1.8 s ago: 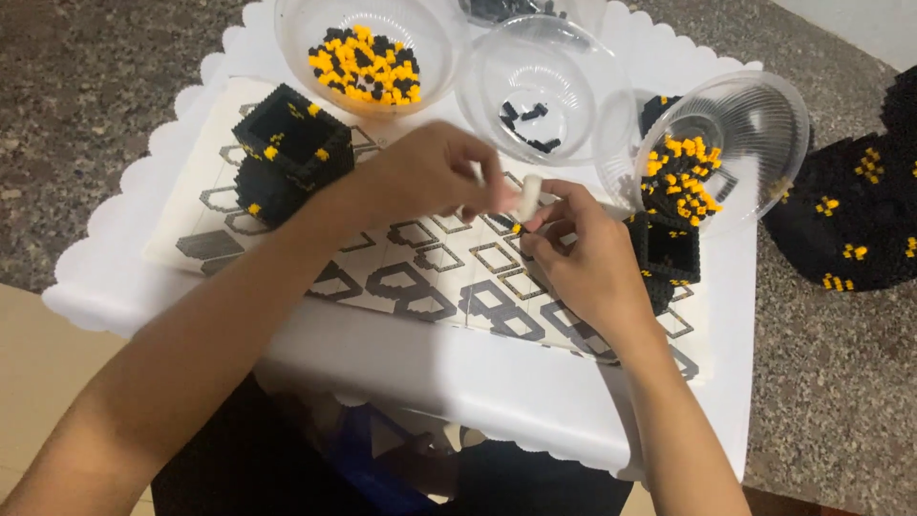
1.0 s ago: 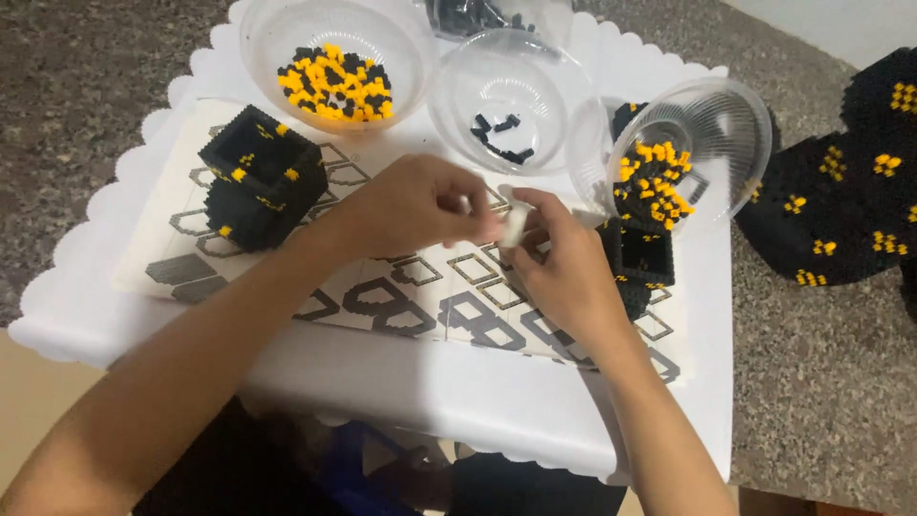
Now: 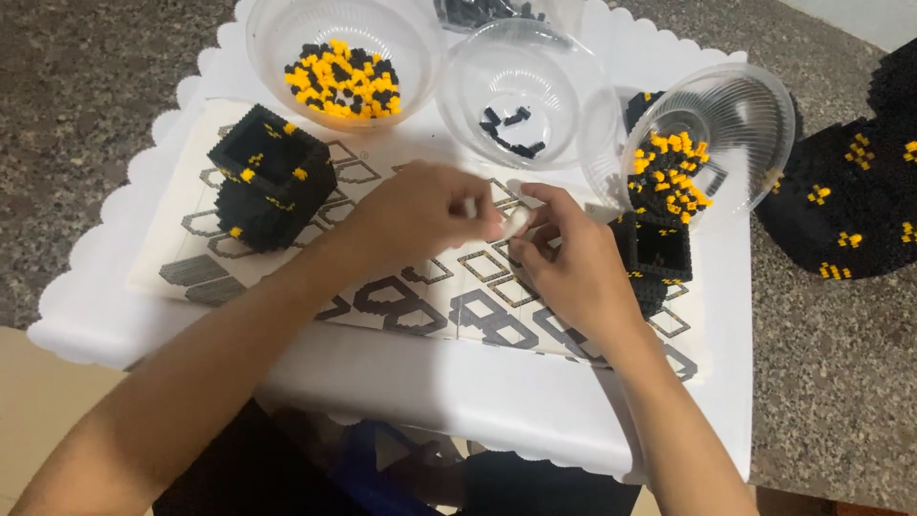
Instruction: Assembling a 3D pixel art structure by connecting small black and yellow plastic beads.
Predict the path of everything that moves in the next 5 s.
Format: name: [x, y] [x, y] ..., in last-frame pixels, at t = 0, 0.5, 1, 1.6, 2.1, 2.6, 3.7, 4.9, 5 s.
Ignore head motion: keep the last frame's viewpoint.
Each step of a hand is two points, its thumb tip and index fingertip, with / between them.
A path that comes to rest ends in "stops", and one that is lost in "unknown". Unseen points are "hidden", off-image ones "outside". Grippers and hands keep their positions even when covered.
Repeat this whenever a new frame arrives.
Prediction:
small white plastic hammer: [514, 221] [521, 221] [514, 212] [474, 191] hidden hidden hidden [449, 179] [449, 179]
L-shaped black and yellow bead strip: [507, 241] [508, 242] [499, 235] [491, 232] [522, 192] [525, 183] [508, 161] [355, 53] [330, 36]
left hand: [505, 223]/[478, 244] [508, 225]/[490, 242] [491, 207]/[482, 230] [451, 178]/[457, 176] [511, 197]/[516, 176] [509, 188]/[514, 168] [502, 157]/[510, 161] [351, 50]/[358, 53] [322, 38]/[333, 40]
right hand: [520, 247]/[527, 190] [519, 248]/[526, 192] [518, 248]/[528, 188] [508, 248]/[517, 192] [540, 210]/[571, 156] [550, 208]/[581, 154] [711, 174]/[714, 163] [641, 140]/[644, 134] [587, 122]/[586, 98]

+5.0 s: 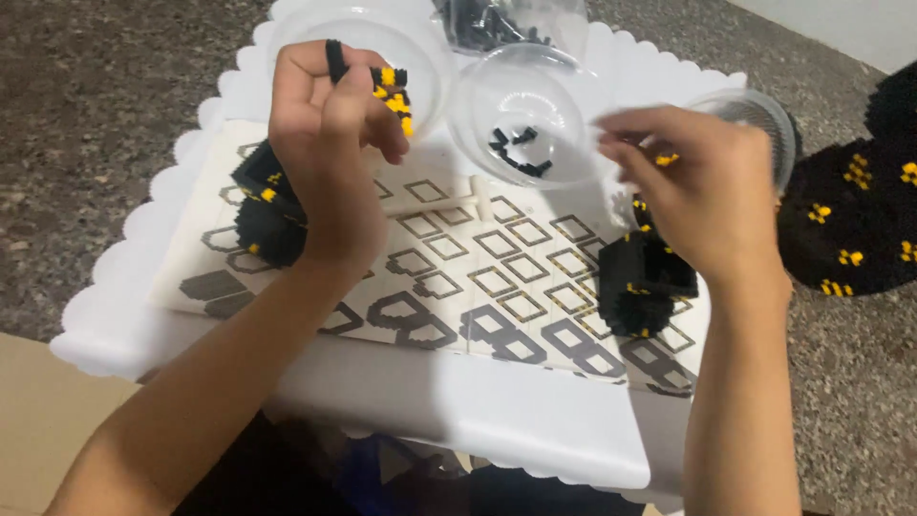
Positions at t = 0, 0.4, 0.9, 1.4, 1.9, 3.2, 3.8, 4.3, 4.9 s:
L-shaped black and yellow bead strip: [364, 72] [371, 77] [436, 108] [509, 163] [526, 188] [530, 196] stops
small black bead piece: hidden hidden [548, 101] [605, 194] [562, 207] [559, 214] stops
left hand: [358, 74]/[366, 74] [366, 66]/[376, 81] [436, 111]/[438, 117] [521, 182]/[513, 165] [533, 205]/[532, 186] [537, 212]/[534, 193] [535, 208]/[534, 192] [536, 210]/[531, 197] [533, 207]/[533, 202]
right hand: [601, 148]/[601, 125] [551, 127]/[535, 120] [552, 107]/[550, 111] [600, 206]/[610, 190] [570, 222]/[573, 206] [558, 227]/[575, 198] [555, 230]/[572, 201] stops

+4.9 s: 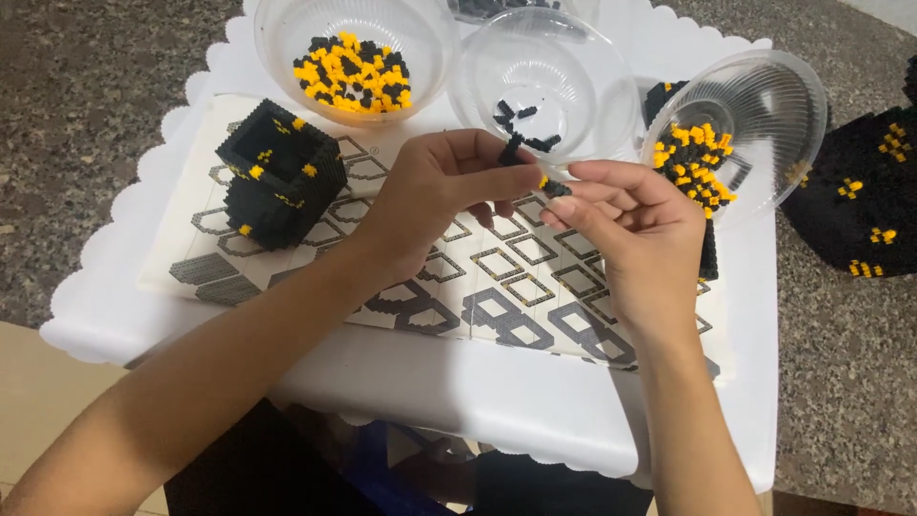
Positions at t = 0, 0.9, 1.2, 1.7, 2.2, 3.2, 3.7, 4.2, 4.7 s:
small white plastic hammer: hidden hidden hidden [482, 177] [517, 169] [527, 202] [523, 202] [486, 193] [518, 204]
L-shaped black and yellow bead strip: [529, 172] [525, 171] [522, 172] [497, 243] [499, 236] stops
small black bead piece: [559, 191] [554, 189] [543, 193] [520, 248] [521, 238] hidden hidden hidden hidden
left hand: [534, 177]/[534, 172] [537, 176]/[530, 172] [536, 178]/[527, 172] [461, 195]/[454, 168] [503, 176]/[499, 183] [512, 208]/[491, 221] [507, 211]/[493, 216] [481, 203]/[470, 204] [499, 212]/[488, 218]
right hand: [558, 205]/[575, 174] [556, 206]/[574, 175] [544, 206]/[557, 181] [538, 258]/[531, 226] [532, 253]/[531, 219] [555, 246]/[543, 212] [542, 251]/[540, 207] stops

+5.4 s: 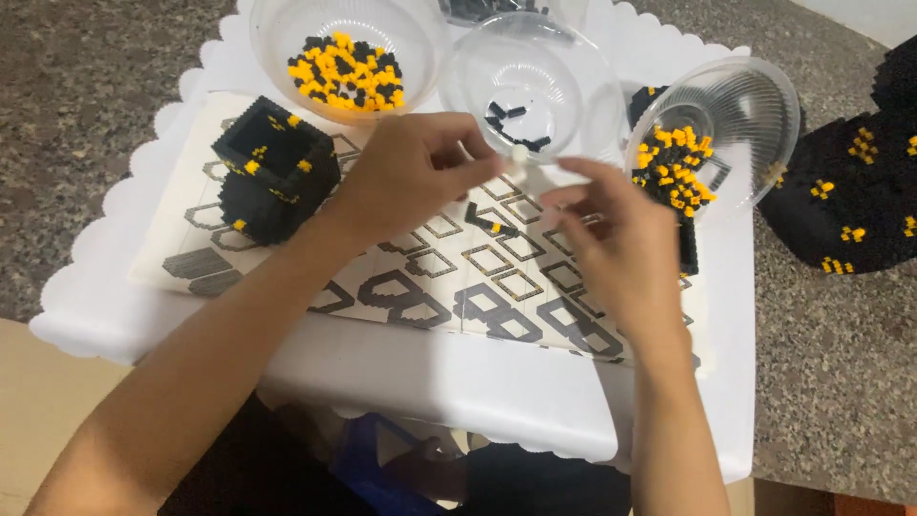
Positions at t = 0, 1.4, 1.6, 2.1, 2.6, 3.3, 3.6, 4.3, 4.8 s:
small white plastic hammer: [523, 172] [527, 208] [514, 221] [493, 179] [502, 212] stops
L-shaped black and yellow bead strip: [490, 226] [495, 235] [498, 238] [490, 232] [495, 227] [522, 171] [516, 163] stops
small black bead piece: [510, 232] hidden hidden hidden hidden [545, 186] [543, 177] stops
left hand: [496, 166]/[489, 178] [510, 205]/[501, 222] [498, 215]/[487, 224] [472, 170]/[475, 173] [495, 188]/[491, 200] [534, 197]/[533, 189] [532, 189]/[525, 185] stops
right hand: [562, 221]/[559, 167] [530, 251]/[540, 168] [526, 255]/[535, 186] [520, 251]/[518, 206] [533, 241]/[548, 202] [557, 197]/[593, 184] [569, 192]/[600, 178] [561, 188]/[587, 172] [565, 190]/[589, 164]

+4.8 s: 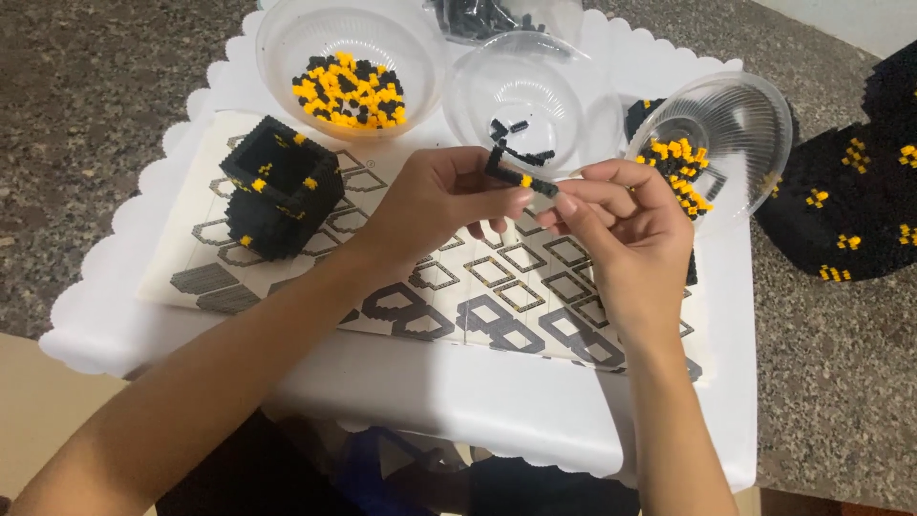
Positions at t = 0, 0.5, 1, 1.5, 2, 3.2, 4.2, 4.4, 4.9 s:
L-shaped black and yellow bead strip: [519, 178] [520, 175] [522, 178] [515, 180] [498, 167] [457, 129] [504, 166] [504, 177] [509, 184]
small black bead piece: [546, 189] [548, 188] [549, 188] [543, 190] [529, 175] [488, 141] hidden hidden hidden
small black bead piece: hidden hidden hidden hidden hidden [513, 127] [549, 197] stops
left hand: [532, 202]/[524, 195] [526, 191]/[520, 199] [525, 175]/[521, 199] [525, 183]/[516, 197] [512, 173]/[508, 181] [477, 136]/[467, 139] [528, 192]/[524, 168] [533, 200]/[518, 182] [536, 209]/[521, 190]
right hand: [563, 202]/[586, 176] [566, 200]/[586, 176] [568, 199]/[583, 174] [560, 200]/[577, 180] [522, 228]/[523, 207] [532, 128]/[518, 121] [554, 221]/[565, 185] [567, 215]/[568, 181] [568, 214]/[567, 187]

